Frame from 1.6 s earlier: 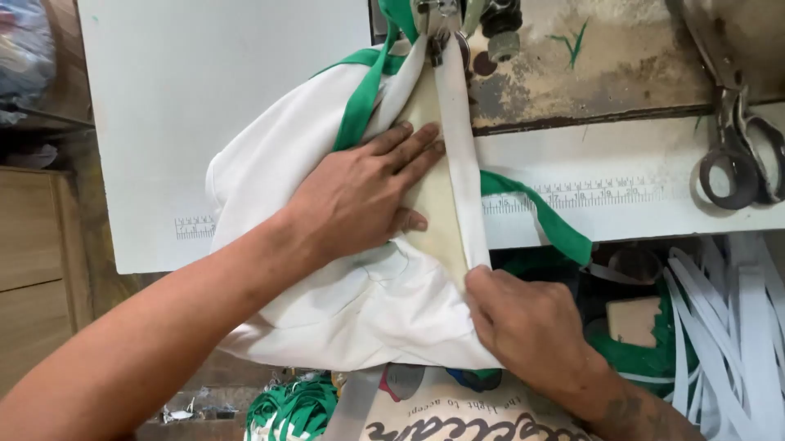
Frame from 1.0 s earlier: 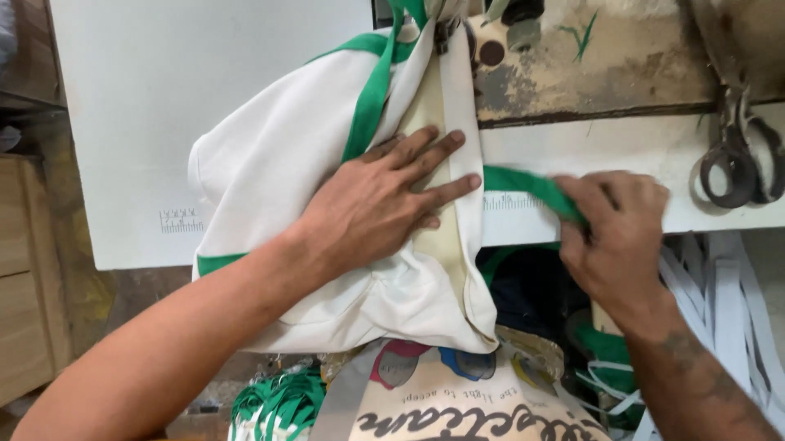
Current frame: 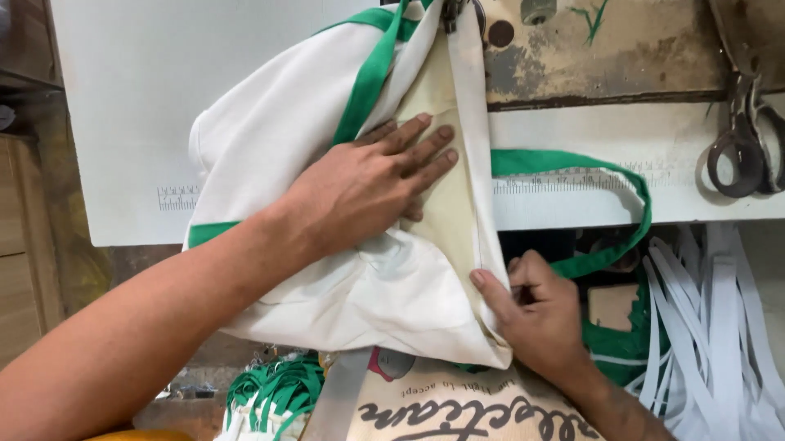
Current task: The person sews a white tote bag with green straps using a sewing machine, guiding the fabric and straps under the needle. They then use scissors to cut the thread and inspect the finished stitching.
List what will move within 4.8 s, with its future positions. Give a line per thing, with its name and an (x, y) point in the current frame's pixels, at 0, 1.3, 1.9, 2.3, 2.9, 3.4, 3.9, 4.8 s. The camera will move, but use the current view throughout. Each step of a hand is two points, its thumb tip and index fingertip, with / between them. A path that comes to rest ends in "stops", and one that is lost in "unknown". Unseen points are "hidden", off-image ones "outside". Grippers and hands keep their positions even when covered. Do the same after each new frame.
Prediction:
white tote bag with green straps: (350, 196) (338, 179) (327, 179) (321, 175) (318, 154) (333, 180) (351, 192) (339, 176)
left hand: (417, 212)/(459, 153) (423, 203)/(463, 142) (428, 169)/(448, 94) (422, 170)/(453, 102) (414, 129)/(442, 60) (458, 346)/(449, 328) (427, 187)/(429, 83) (450, 172)/(458, 112)
right hand: (479, 276)/(518, 304) (456, 169)/(452, 96) (455, 171)/(455, 91) (447, 171)/(453, 86) (460, 138)/(466, 0) (547, 192)/(563, 160) (488, 255)/(510, 245) (459, 265)/(472, 265)

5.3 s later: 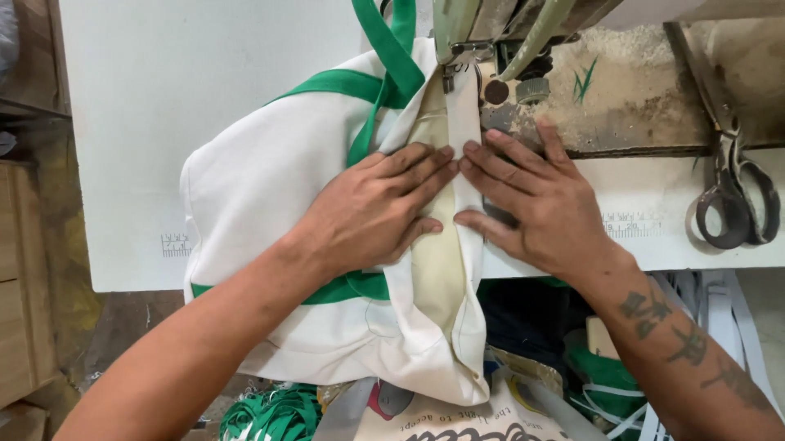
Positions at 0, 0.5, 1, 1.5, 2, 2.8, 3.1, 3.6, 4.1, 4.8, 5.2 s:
white tote bag with green straps: (341, 227) (333, 222) (337, 208) (335, 208) (336, 212) (335, 209) (332, 212) (324, 207) (326, 200) (336, 228) (334, 265)
left hand: (447, 226)/(458, 163) (439, 221)/(456, 163) (440, 204)/(460, 144) (441, 200)/(451, 144) (435, 209)/(442, 140) (428, 206)/(459, 156) (425, 212)/(458, 157) (421, 207)/(451, 148) (416, 193)/(450, 136) (322, 164)/(282, 112) (348, 213)/(331, 147)
right hand: (456, 217)/(458, 164) (450, 212)/(454, 149) (469, 203)/(469, 133) (512, 185)/(521, 174) (483, 273)/(480, 288) (460, 211)/(457, 154) (453, 216)/(455, 126) (453, 218)/(453, 126) (449, 206)/(452, 117) (403, 181)/(414, 115) (379, 249)/(390, 255)

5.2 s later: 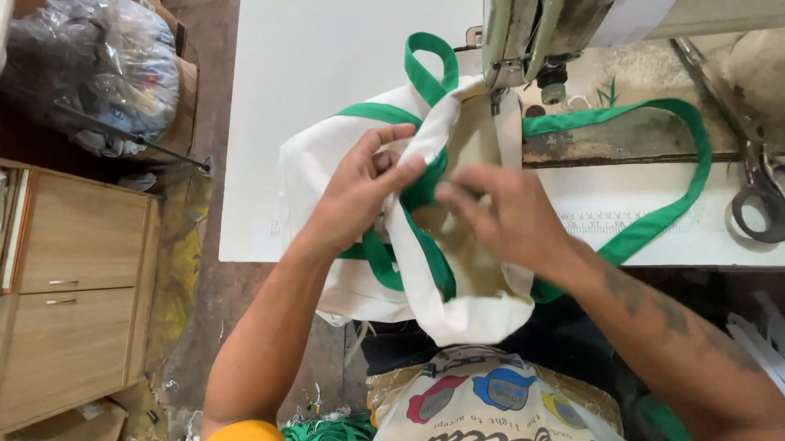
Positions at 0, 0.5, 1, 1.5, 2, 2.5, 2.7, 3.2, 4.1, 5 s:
white tote bag with green straps: (405, 208) (425, 216) (420, 211) (415, 215) (421, 208) (417, 196) (414, 196) (418, 197) stops
left hand: (419, 163)/(408, 130) (530, 294)/(514, 216) (508, 223)/(468, 243) (489, 205)/(455, 222) (439, 203)/(426, 198) (489, 172)/(469, 161) (495, 217)/(484, 175) (486, 254)/(495, 234) (509, 276)/(515, 255) (502, 286)/(516, 260)
right hand: (439, 192)/(447, 203) (555, 245)/(566, 231) (489, 277)/(509, 267) (508, 331)/(518, 342) (536, 302)/(534, 317) (469, 259)/(509, 302) (474, 251)/(505, 279) (510, 292)/(500, 281) (511, 306)/(524, 297) (509, 287)/(508, 291)

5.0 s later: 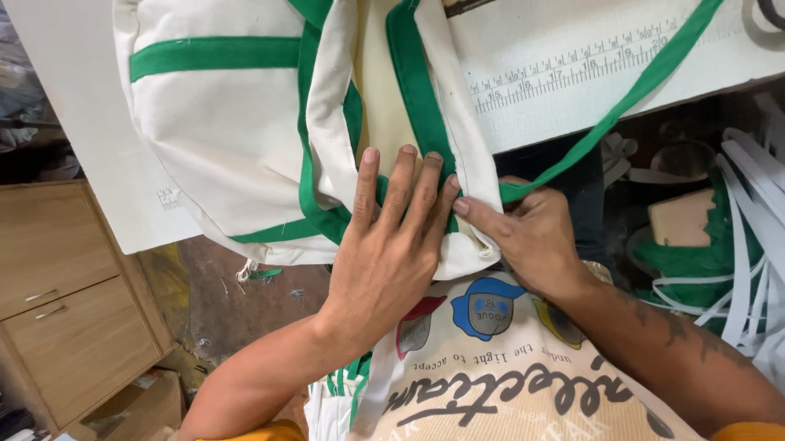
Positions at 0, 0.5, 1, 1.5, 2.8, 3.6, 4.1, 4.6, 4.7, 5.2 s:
white tote bag with green straps: (309, 129) (307, 123) (313, 129) (310, 125) (298, 121) (289, 121) (283, 118) (280, 113) stops
left hand: (439, 213)/(452, 173) (426, 97)/outside (428, 95)/(407, 16) (421, 92)/(402, 3) (411, 95)/(381, 24) (410, 95)/(388, 24) (408, 100)/(389, 18) (407, 105)/(393, 14) (405, 105)/(393, 12) (404, 101)/(379, 11)
right hand: (459, 202)/(459, 206) (462, 212)/(502, 247) (462, 212)/(467, 222) (498, 251)/(533, 276) (471, 247)/(491, 254) (439, 6)/outside (421, 94)/outside (418, 97)/outside stops

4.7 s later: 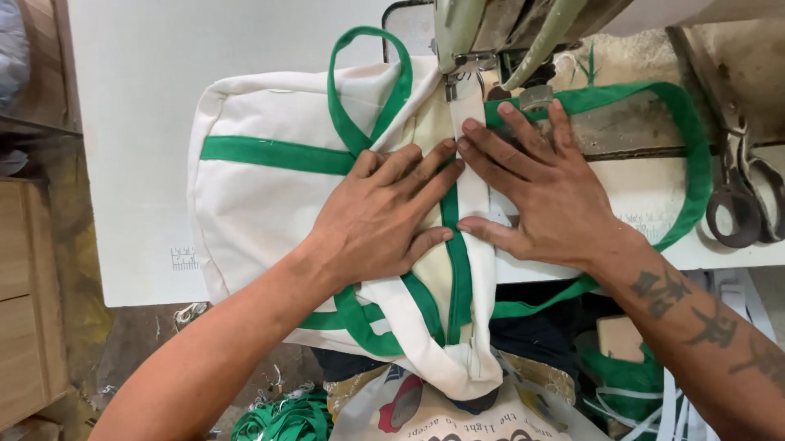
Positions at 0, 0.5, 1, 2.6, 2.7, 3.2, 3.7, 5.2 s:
white tote bag with green straps: (341, 214) (339, 213) (337, 210) (343, 193) (351, 186) (358, 210) (358, 210) (352, 208)
left hand: (455, 235)/(462, 164) (455, 232)/(451, 160) (459, 221)/(444, 167) (452, 194)/(450, 143) (475, 272)/(453, 201) (480, 380)/(472, 370) (366, 302)/(426, 283) (438, 303)/(461, 269)

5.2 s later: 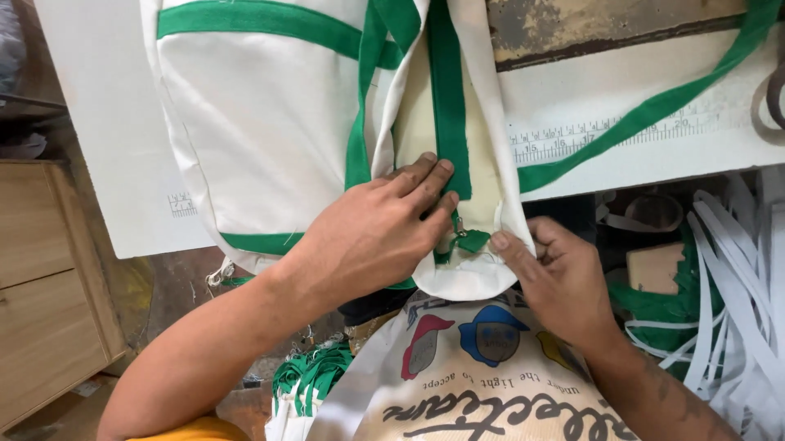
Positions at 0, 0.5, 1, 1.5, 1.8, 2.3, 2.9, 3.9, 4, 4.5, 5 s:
white tote bag with green straps: (331, 132) (324, 124) (322, 124) (321, 120) (321, 116) (321, 115) (314, 85) (329, 95) (332, 91) (327, 85) (326, 89)
left hand: (432, 228)/(455, 190) (442, 233)/(450, 193) (441, 232)/(457, 192) (474, 145)/(461, 75) (470, 140)/(464, 71) (460, 142)/(457, 72) (449, 101)/(452, 30) (508, 240)/(480, 186) (490, 198)/(467, 133) (467, 205)/(464, 144) (466, 205)/(460, 147)
right hand: (497, 240)/(511, 230) (488, 239)/(498, 268) (485, 244)/(498, 253) (479, 264)/(501, 254) (474, 137)/(453, 48) (469, 145)/(446, 55) (464, 111)/(440, 14) (489, 199)/(516, 175) (492, 200)/(514, 179) (481, 194)/(487, 189) (477, 207)/(491, 187)

